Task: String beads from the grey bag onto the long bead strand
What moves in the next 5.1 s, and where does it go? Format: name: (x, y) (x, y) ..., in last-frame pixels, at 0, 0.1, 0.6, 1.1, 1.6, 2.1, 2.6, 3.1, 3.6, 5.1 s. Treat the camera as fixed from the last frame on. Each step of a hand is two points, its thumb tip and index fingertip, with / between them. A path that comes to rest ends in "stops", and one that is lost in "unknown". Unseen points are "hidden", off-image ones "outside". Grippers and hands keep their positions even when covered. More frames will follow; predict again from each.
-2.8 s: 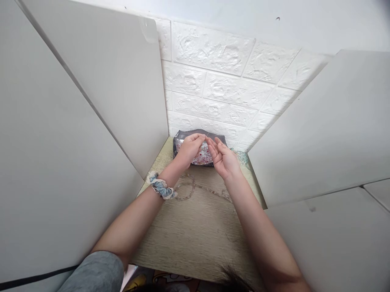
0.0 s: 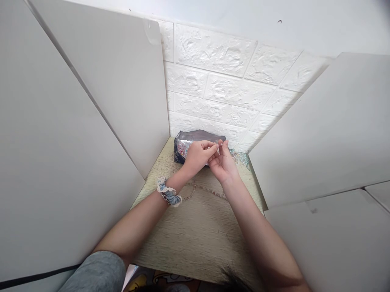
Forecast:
left hand: (219, 146)/(220, 150) (219, 146)/(220, 149) (218, 147)/(219, 150) (218, 146)/(219, 151) (220, 146)/(220, 151) (218, 143)/(216, 152) (216, 142)/(210, 149) (219, 145)/(211, 151) (219, 140)/(212, 152) (191, 118)/(198, 133)
right hand: (225, 141)/(220, 143) (224, 141)/(220, 143) (224, 141)/(220, 143) (224, 141)/(219, 143) (224, 141)/(219, 143) (220, 141)/(215, 142) (216, 144)/(212, 140) (219, 147)/(216, 142) (220, 143)/(217, 142) (296, 138)/(290, 136)

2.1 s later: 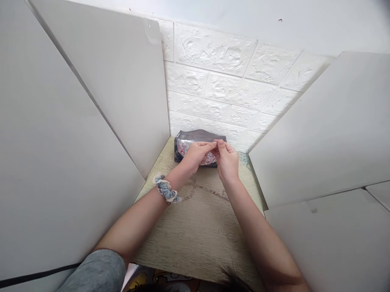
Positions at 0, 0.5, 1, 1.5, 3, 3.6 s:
left hand: (218, 143)/(216, 151) (216, 141)/(210, 149) (219, 144)/(210, 150) (219, 139)/(212, 151) (190, 117)/(197, 132) (205, 126)/(207, 140)
right hand: (220, 141)/(215, 142) (216, 144)/(212, 140) (219, 146)/(216, 141) (220, 142)/(217, 141) (297, 137)/(290, 135) (269, 122)/(265, 131)

